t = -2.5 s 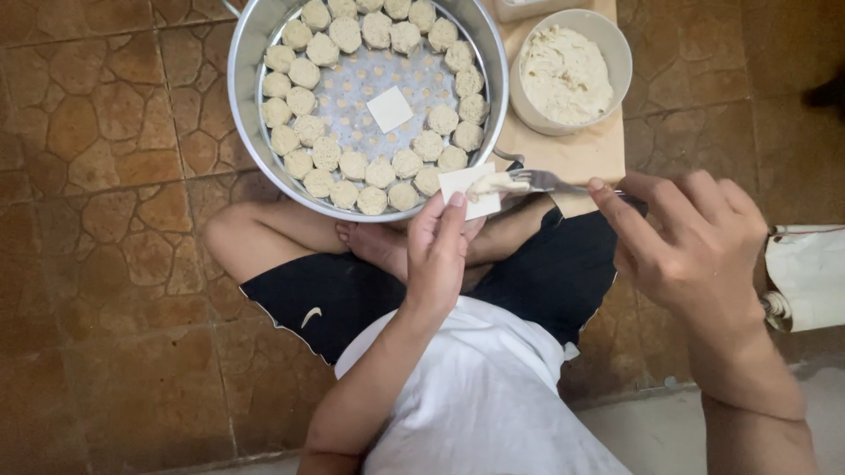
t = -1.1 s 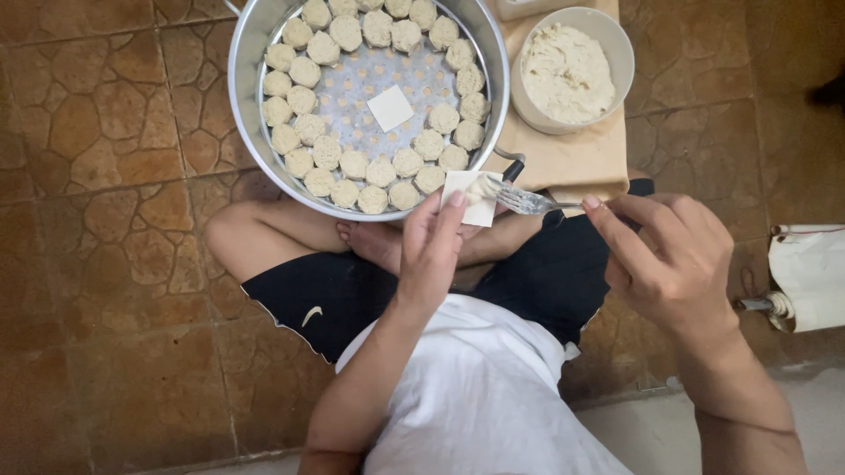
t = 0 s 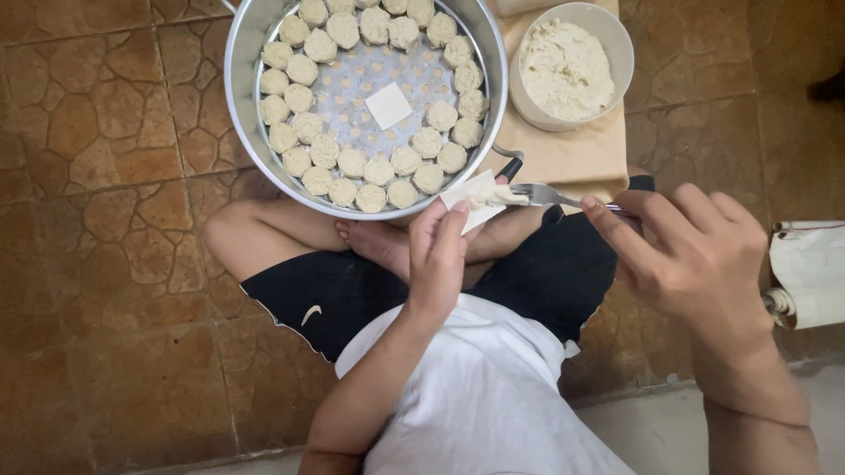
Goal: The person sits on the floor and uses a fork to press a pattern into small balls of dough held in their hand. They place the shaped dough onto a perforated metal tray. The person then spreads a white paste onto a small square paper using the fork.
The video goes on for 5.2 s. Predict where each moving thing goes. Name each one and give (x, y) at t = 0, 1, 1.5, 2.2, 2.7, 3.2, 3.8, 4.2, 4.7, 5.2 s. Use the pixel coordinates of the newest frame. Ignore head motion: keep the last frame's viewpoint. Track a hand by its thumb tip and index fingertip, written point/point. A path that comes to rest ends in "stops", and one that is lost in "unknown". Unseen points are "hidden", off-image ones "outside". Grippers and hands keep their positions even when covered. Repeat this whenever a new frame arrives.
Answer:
left hand: (467, 203)/(489, 177) (461, 190)/(486, 170) (460, 189)/(485, 180) (469, 190)/(491, 209) (480, 200)/(510, 184) (460, 192)/(485, 175) (471, 189)/(507, 180) (465, 192)/(491, 168) (481, 194)/(512, 181) (460, 193)/(487, 176)
right hand: (599, 202)/(588, 209) (630, 219)/(586, 205) (615, 213)/(582, 202) (615, 204)/(594, 206) (639, 206)/(602, 193) (627, 219)/(596, 207) (610, 212)/(591, 211) (616, 208)/(585, 206) (631, 199)/(600, 192) (641, 215)/(606, 209)

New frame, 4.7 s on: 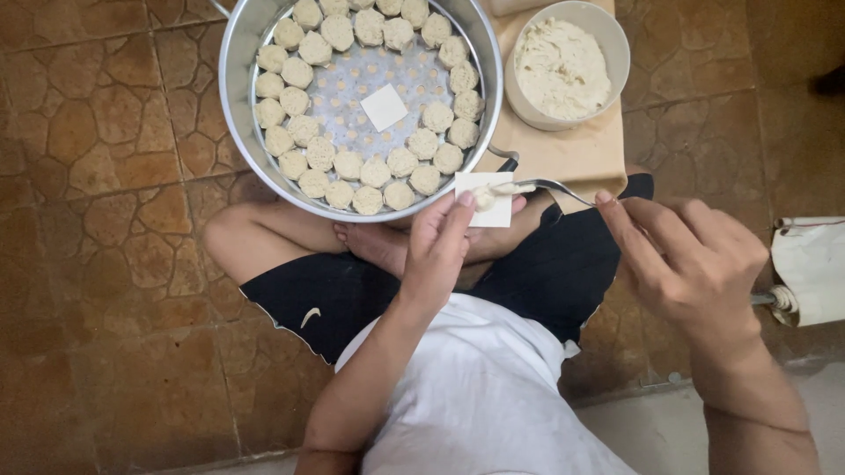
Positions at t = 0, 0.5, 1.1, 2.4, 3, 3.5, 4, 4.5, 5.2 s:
metal fork: (574, 195) (579, 211) (634, 125) (562, 73) (557, 72) (557, 73) (557, 71) (563, 68) (547, 127)
small white square wrapper: (483, 199) (471, 200) (463, 172) (473, 126) (471, 124) (470, 124) (469, 126) (470, 127) (468, 144)
left hand: (475, 195)/(507, 181) (455, 194)/(482, 177) (453, 167)/(474, 150) (468, 119)/(486, 110) (466, 115)/(488, 113) (464, 115)/(484, 109) (463, 117)/(484, 114) (462, 118)/(484, 114) (451, 138)/(468, 130)
right hand: (626, 198)/(595, 191) (636, 214)/(602, 208) (664, 128)/(672, 147) (583, 72)/(581, 81) (575, 69)/(576, 82) (562, 68)/(574, 77) (559, 64)/(572, 77) (567, 69)/(576, 76) (573, 126)/(562, 137)

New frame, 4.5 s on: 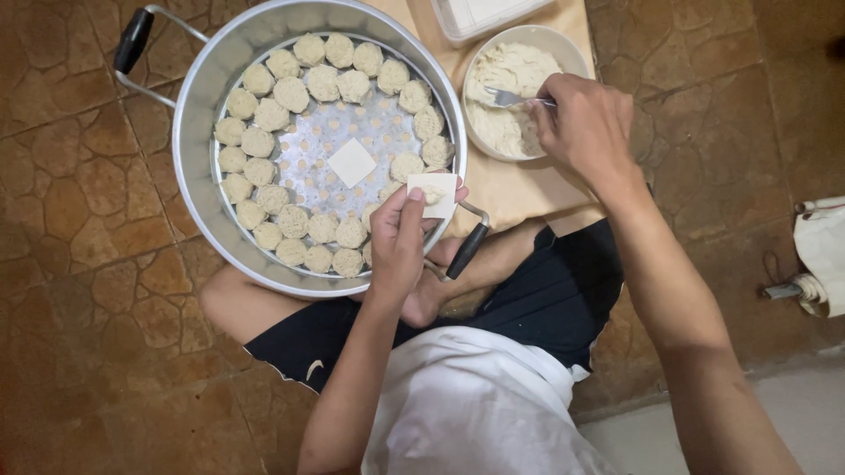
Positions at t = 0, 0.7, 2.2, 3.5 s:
metal fork: (532, 100) (510, 195) (486, 281) (499, 284)
small white square wrapper: (432, 195) (434, 208) (401, 285) (425, 281)
left hand: (421, 190)/(446, 177) (415, 207)/(434, 191) (377, 292)/(406, 251) (418, 292)/(436, 258)
right hand: (536, 101)/(547, 107) (537, 194)/(527, 205) (512, 257)/(513, 270) (524, 271)/(512, 284)

